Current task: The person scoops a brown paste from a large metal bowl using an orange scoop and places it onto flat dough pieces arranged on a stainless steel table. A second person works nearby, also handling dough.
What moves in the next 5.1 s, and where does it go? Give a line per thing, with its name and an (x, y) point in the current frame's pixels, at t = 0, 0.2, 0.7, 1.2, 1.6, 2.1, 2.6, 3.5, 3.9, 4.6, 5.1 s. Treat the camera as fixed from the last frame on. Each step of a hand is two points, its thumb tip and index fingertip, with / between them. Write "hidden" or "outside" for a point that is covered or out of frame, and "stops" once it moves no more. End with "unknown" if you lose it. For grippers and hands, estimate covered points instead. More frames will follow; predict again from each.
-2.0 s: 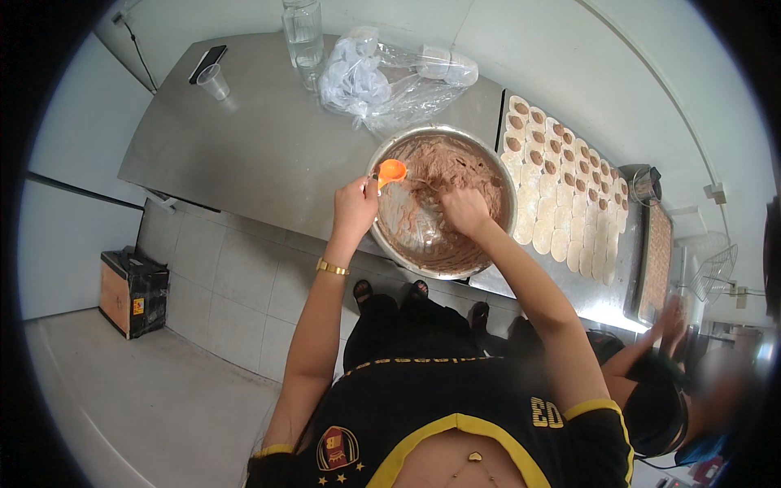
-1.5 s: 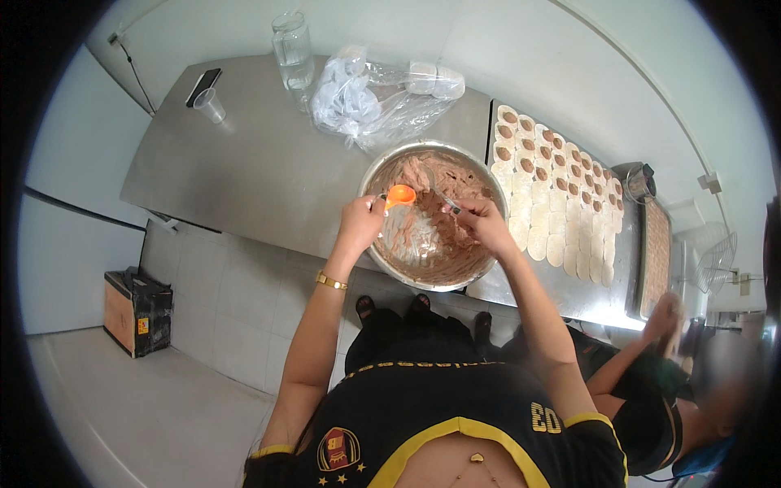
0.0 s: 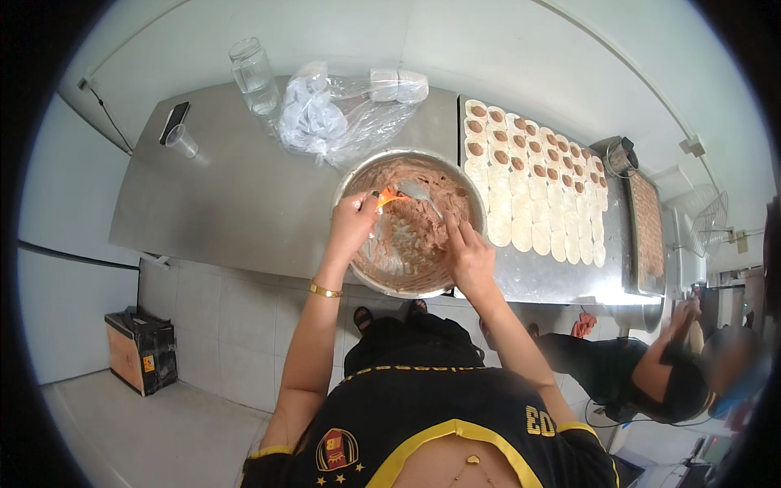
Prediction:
orange measuring scoop: (388, 196) (396, 193) (393, 196) (388, 198) (384, 201) (390, 199) (386, 209) (393, 202) (403, 205) (402, 190) (410, 192)
metal spoon: (426, 199) (432, 192) (428, 194) (415, 198) (411, 201) (431, 204) (407, 209) (432, 199) (427, 203) (428, 197) (442, 193)
left hand: (375, 197)/(378, 214) (380, 193)/(381, 209) (379, 197)/(378, 216) (375, 197)/(377, 215) (371, 199)/(373, 219) (370, 208)/(368, 220) (374, 207)/(373, 222) (373, 211)/(369, 215) (392, 209)/(387, 212) (386, 202)/(384, 204) (394, 203)/(388, 206)
right hand: (457, 242)/(452, 211) (462, 239)/(455, 207) (454, 241)/(448, 207) (446, 245)/(439, 212) (441, 250)/(437, 214) (451, 225)/(443, 206) (440, 256)/(434, 218) (459, 237)/(451, 220) (451, 249)/(447, 224) (451, 245)/(450, 220) (469, 234)/(470, 219)

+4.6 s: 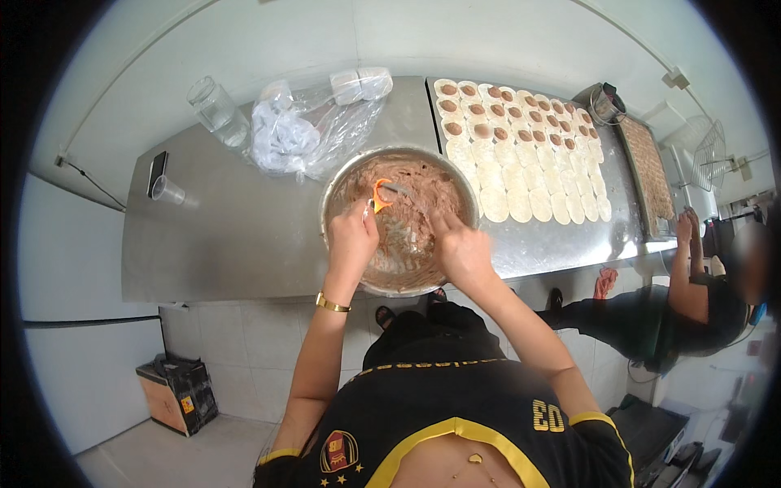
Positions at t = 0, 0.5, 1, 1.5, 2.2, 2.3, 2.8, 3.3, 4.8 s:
orange measuring scoop: (382, 194) (389, 195) (399, 202) (403, 207) (422, 206) (424, 207) (383, 229) (388, 234) (350, 223)
metal spoon: (409, 195) (420, 188) (428, 213) (443, 216) (467, 216) (490, 202) (616, 146) (576, 115) (413, 259)
left hand: (368, 211)/(367, 212) (376, 210)/(371, 214) (386, 219)/(380, 220) (388, 222)/(383, 223) (408, 220)/(403, 220) (408, 222)/(404, 221) (370, 244)/(366, 251) (370, 246)/(367, 250) (337, 241)/(344, 248)
right hand: (443, 239)/(436, 214) (457, 224)/(455, 209) (458, 222)/(451, 219) (468, 232)/(459, 236) (496, 227)/(487, 230) (519, 220)/(509, 220) (611, 167)/(613, 162) (576, 146)/(571, 142) (431, 257)/(429, 251)

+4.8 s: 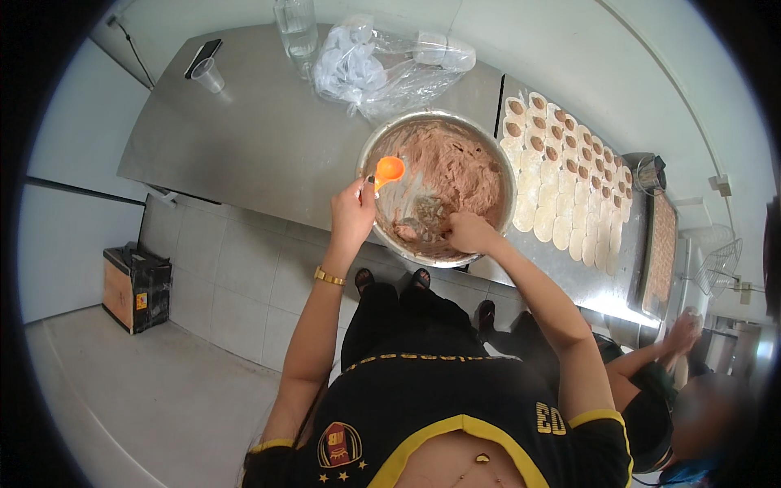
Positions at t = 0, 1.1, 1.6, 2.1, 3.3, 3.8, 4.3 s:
orange measuring scoop: (388, 171) (398, 173) (407, 169) (416, 167) (419, 163) (426, 177) (413, 165)
metal spoon: (430, 232) (456, 219) (440, 172) (452, 167) (446, 164) (442, 171) (436, 168)
left hand: (369, 182)/(372, 193) (377, 181)/(379, 195) (391, 169)/(394, 185) (399, 164)/(398, 183) (402, 161)/(400, 181) (413, 177)/(406, 182) (399, 161)/(398, 178)
right hand: (449, 236)/(447, 230) (474, 215)/(474, 215) (472, 210)/(461, 180) (472, 215)/(469, 178) (468, 219)/(466, 181) (460, 210)/(455, 189) (459, 219)/(458, 183)

